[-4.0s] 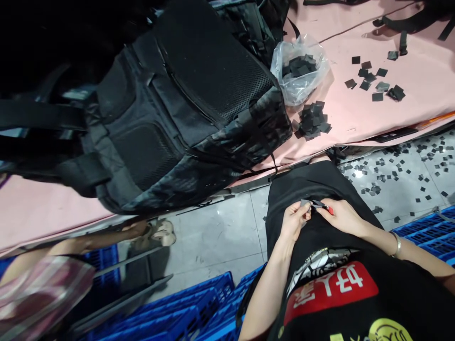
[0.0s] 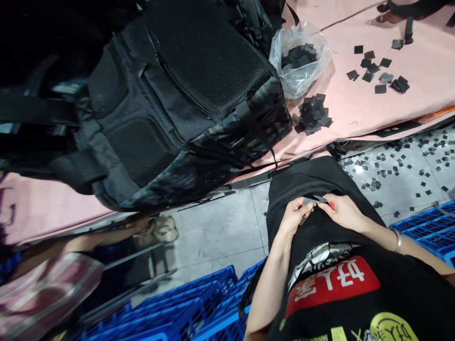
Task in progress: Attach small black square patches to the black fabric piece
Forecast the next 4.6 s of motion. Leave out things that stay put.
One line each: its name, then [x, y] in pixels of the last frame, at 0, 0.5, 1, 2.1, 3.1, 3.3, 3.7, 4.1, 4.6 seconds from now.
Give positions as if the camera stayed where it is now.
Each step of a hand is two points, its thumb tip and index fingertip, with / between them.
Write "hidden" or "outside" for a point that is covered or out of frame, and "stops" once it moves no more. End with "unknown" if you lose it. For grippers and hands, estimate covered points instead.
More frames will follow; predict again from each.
red and black thread snips: [326, 202] [324, 206] [322, 204] [342, 121] [342, 107] stops
small black square patch: [308, 201] [306, 203] [306, 201] [297, 194] [301, 187] stops
left hand: [314, 205]/[313, 207] [312, 209]/[313, 210] [311, 204]/[311, 207] [299, 195]/[301, 193] [302, 189]/[301, 184] [302, 189]/[301, 184] [302, 189]/[301, 185] [303, 190]/[299, 183] [300, 191]/[300, 189]
right hand: [321, 203]/[322, 206] [320, 208]/[323, 206] [320, 206]/[319, 201] [336, 123]/[339, 117] [307, 188]/[306, 190] [307, 189]/[306, 190] [306, 190]/[304, 191] [306, 186]/[309, 191] [305, 188]/[311, 194]

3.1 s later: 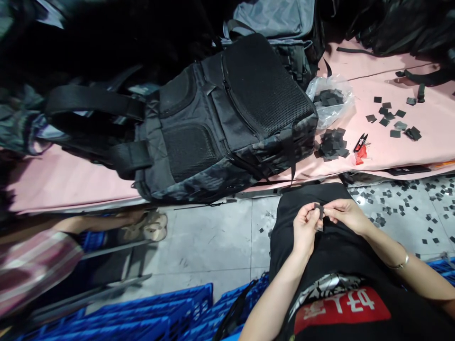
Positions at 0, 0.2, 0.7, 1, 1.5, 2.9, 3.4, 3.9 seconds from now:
right hand: [325, 211]/[322, 213] [325, 212]/[321, 213] [324, 213]/[319, 213] [323, 209]/[324, 215] [323, 211]/[327, 218] [328, 214]/[324, 220] stops

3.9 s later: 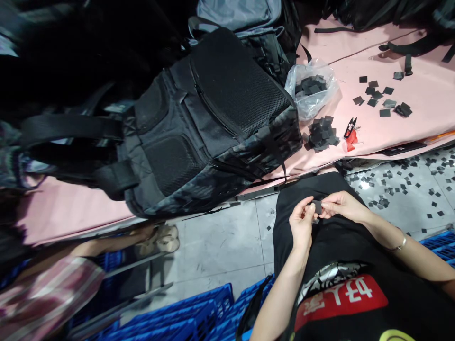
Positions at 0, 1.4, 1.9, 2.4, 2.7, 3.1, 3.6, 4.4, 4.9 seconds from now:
small black square patch: [317, 206] [318, 203] [317, 204] [313, 210] [319, 211] [327, 213] [314, 185] hidden hidden
left hand: [314, 206]/[311, 199] [317, 208]/[316, 204] [312, 210]/[314, 211] [316, 214]/[317, 218] [321, 211]/[316, 217] [323, 221]/[321, 225] [310, 187]/[310, 194] [273, 189]/[274, 192] [307, 167]/[304, 170]
right hand: [322, 206]/[320, 214] [324, 205]/[323, 209] [327, 204]/[327, 207] [323, 205]/[315, 209] [323, 214]/[315, 214] [333, 194]/[333, 197] [311, 189]/[312, 186] unknown

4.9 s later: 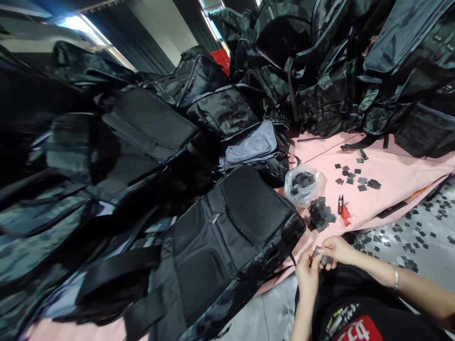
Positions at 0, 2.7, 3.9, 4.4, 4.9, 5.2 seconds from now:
handful of black square patches: [323, 257] [347, 224] [354, 262] [348, 247] [340, 261] [334, 242]
left hand: [320, 256]/[318, 258] [310, 273]/[309, 274] [324, 251]/[326, 267] [331, 261]/[330, 272] [328, 263]/[331, 257] [315, 262]/[318, 259]
right hand: [317, 252]/[322, 258] [348, 222]/[344, 221] [342, 256]/[340, 253] [342, 242]/[346, 248] [335, 257]/[338, 262] [332, 236]/[338, 244]

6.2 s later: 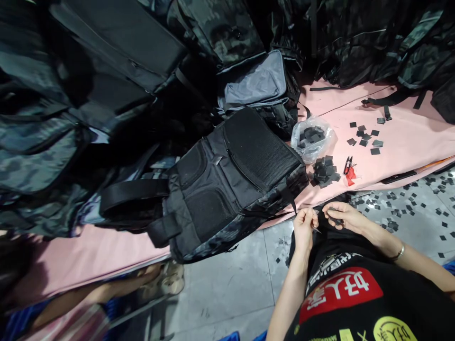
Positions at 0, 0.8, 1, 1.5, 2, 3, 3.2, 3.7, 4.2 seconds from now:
handful of black square patches: [333, 219] [326, 172] [334, 181] [329, 218] [327, 222] hidden hidden [323, 228] [324, 218]
left hand: [314, 210]/[314, 217] [305, 220]/[303, 221] [301, 221]/[302, 218] [327, 214]/[325, 209] [305, 212]/[306, 221] unknown
right hand: [329, 213]/[324, 211] [325, 169]/[325, 174] [331, 170]/[327, 178] [320, 211]/[314, 206] [323, 217]/[315, 214] [319, 214]/[319, 216] [317, 214]/[322, 217] [319, 221]/[327, 222] [322, 215]/[331, 222]

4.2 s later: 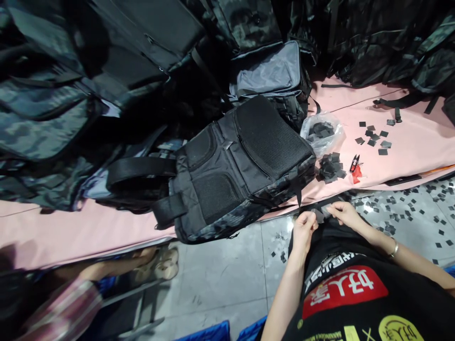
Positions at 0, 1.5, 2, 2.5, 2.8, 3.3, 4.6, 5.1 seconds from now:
handful of black square patches: [328, 212] [327, 168] hidden hidden hidden [328, 226] [326, 230] [329, 227]
right hand: [327, 208]/[334, 217] [327, 171]/[329, 167] [325, 200]/[326, 202] [314, 214]/[311, 210] [308, 233]/[302, 231] [316, 215]/[315, 221] [323, 224]/[320, 223] [319, 223]/[325, 228]

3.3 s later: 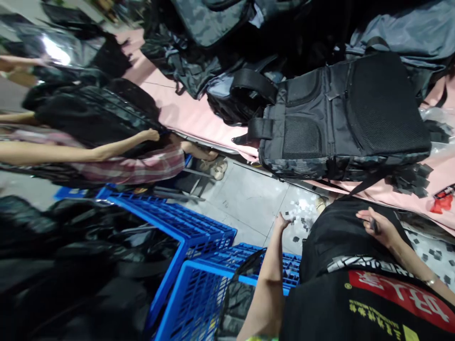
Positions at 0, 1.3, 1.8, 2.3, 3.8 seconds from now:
handful of black square patches: [375, 225] [373, 228] [381, 227] [374, 218] [391, 227]
right hand: [367, 208]/[361, 212] [375, 221]/[367, 217] [373, 217]/[374, 225] [374, 211]/[372, 220] [392, 225]/[385, 218]

